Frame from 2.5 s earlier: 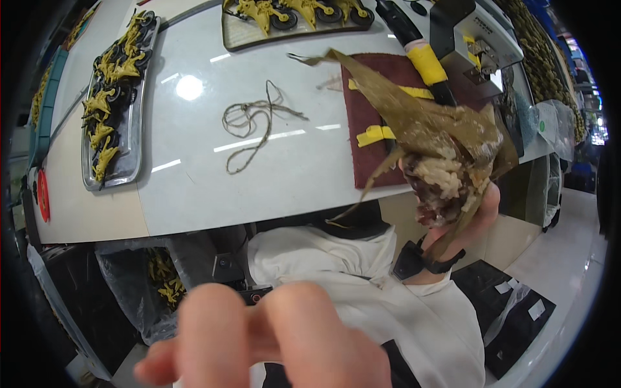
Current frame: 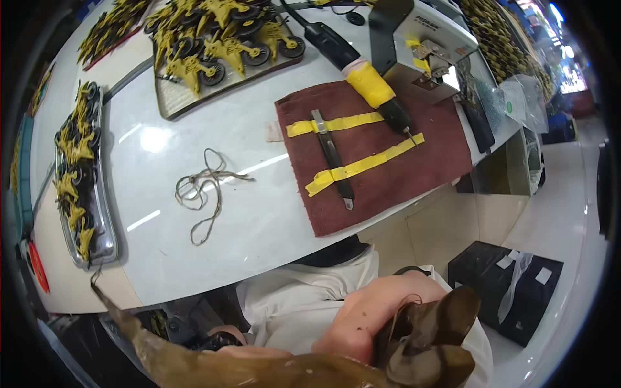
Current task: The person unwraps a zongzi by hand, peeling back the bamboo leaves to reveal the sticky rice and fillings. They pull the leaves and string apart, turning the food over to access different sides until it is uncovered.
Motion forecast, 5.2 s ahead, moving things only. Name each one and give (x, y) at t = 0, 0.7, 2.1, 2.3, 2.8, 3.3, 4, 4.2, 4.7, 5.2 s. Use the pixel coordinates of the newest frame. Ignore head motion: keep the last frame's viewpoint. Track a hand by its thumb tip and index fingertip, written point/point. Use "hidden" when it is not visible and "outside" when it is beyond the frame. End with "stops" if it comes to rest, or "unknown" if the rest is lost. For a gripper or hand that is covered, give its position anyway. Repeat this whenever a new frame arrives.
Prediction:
leaf-wrapped zongzi: (369, 371) (352, 352) (400, 345) (416, 345) (379, 324) (393, 259) (402, 255) (407, 257) (375, 340) (377, 312)
left hand: outside/(237, 292) (200, 354)/(275, 289) (231, 332)/(298, 275) (253, 342)/(300, 282) (311, 356)/(312, 294) (162, 266)/(273, 231) (254, 288)/(294, 272) (250, 298)/(288, 298) outside outside
right hand: (425, 371)/(328, 344) (458, 252)/(392, 283) (425, 241)/(405, 250) (409, 244)/(387, 250) (421, 266)/(394, 266) (411, 246)/(383, 237) (402, 246)/(365, 225) (396, 253)/(358, 227) (424, 347)/(377, 344) (428, 336)/(380, 318)

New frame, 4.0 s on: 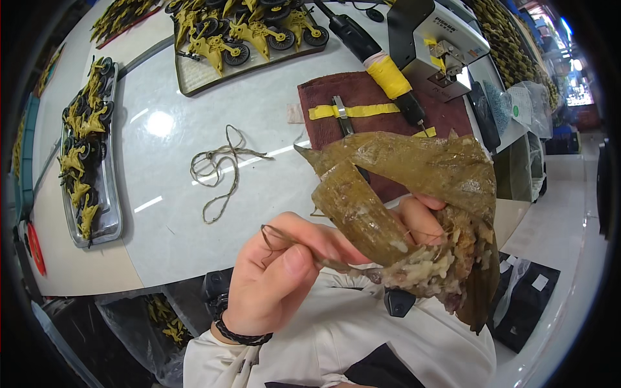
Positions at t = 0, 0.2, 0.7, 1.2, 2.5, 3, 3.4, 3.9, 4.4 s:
leaf-wrapped zongzi: (432, 228) (438, 229) (420, 305) (418, 278) (407, 223) (429, 225) (422, 241) (513, 295) (535, 306)
left hand: (292, 256)/(331, 242) (293, 265)/(327, 268) outside outside (250, 183)/(282, 155) (265, 254)/(253, 149) (262, 276)/(211, 173) outside/(297, 386) outside
right hand: (425, 226)/(392, 203) (420, 232)/(387, 205) (452, 322)/(419, 311) (453, 312)/(418, 285) (423, 221)/(380, 176) (450, 233)/(420, 214) (462, 262)/(441, 268) (505, 324)/(487, 347) (526, 338)/(496, 370)

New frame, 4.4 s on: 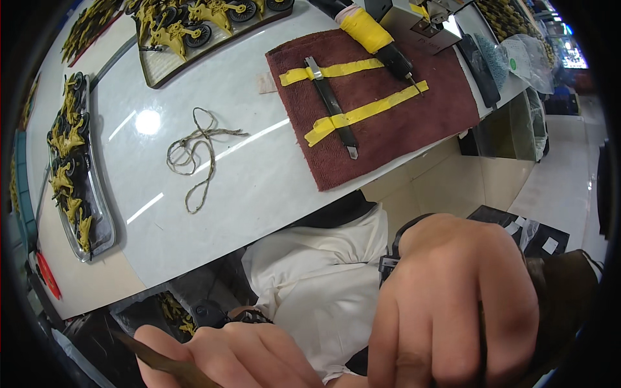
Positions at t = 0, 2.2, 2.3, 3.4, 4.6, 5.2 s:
leaf-wrapped zongzi: (561, 306) (499, 359) (502, 363) (377, 206) (340, 202) (313, 182)
left hand: outside outside/(306, 259) outside/(305, 257) (147, 218)/(210, 161) (158, 213)/(249, 195) (198, 213)/(214, 195)
right hand: (546, 342)/(506, 382) (430, 330)/(376, 348) (431, 329)/(376, 347) (398, 218)/(357, 190) (431, 219)/(335, 149) (395, 201)/(342, 155)

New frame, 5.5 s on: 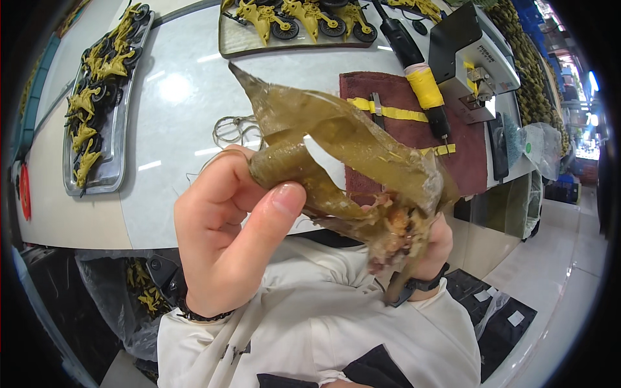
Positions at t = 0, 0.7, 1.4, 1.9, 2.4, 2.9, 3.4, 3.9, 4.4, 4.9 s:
leaf-wrapped zongzi: (374, 189) (460, 322) (434, 234) (500, 312) (436, 260) (439, 283) (440, 287) (439, 272) (501, 326) (417, 263)
left hand: (292, 190)/(286, 189) outside (318, 273)/(338, 254) outside (317, 380)/(353, 371) outside/(380, 351) (266, 311)/(303, 338) (286, 325)/(328, 324) outside (274, 309)/(350, 296)
right hand: (425, 224)/(390, 179) (471, 296)/(439, 317) (461, 233)/(443, 248) (502, 310)/(481, 334) (476, 298)/(465, 310) (450, 314)/(433, 330) (450, 306)/(434, 343) (465, 308)/(448, 321) (466, 334)/(437, 357) (469, 285)/(460, 306)

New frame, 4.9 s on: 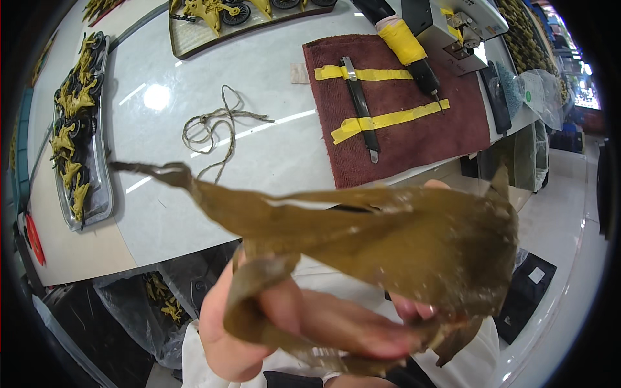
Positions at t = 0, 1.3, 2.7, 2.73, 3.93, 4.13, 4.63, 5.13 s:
leaf-wrapped zongzi: (412, 262) (491, 355) (494, 358) (477, 352) (394, 74) (363, 72) (85, 66) (179, 38)
left hand: (234, 327)/(321, 311) outside outside outside (398, 311)/(236, 54) (360, 285)/(208, 10) (183, 254)/(69, 55) (225, 110)/(104, 37)
right hand: (483, 280)/(473, 306) (503, 338)/(468, 340) (491, 345)/(476, 353) (488, 334)/(474, 352) unknown

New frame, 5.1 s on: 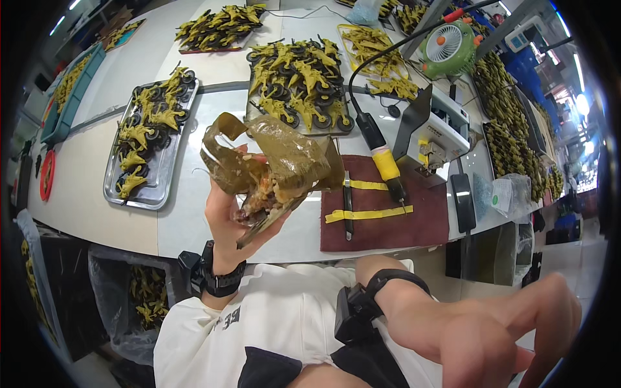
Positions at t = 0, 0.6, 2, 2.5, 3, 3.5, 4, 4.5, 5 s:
leaf-wrapped zongzi: (277, 175) (294, 217) (292, 208) (295, 217) (389, 282) (308, 281) (364, 263) (274, 253) (299, 237)
left hand: (284, 201)/(250, 157) (290, 246)/(292, 206) (271, 216)/(279, 196) (221, 210)/(266, 199) (221, 313)/(270, 298) (237, 253)/(257, 274) (249, 269)/(239, 302) (226, 219)/(235, 225) (240, 221)/(251, 226)

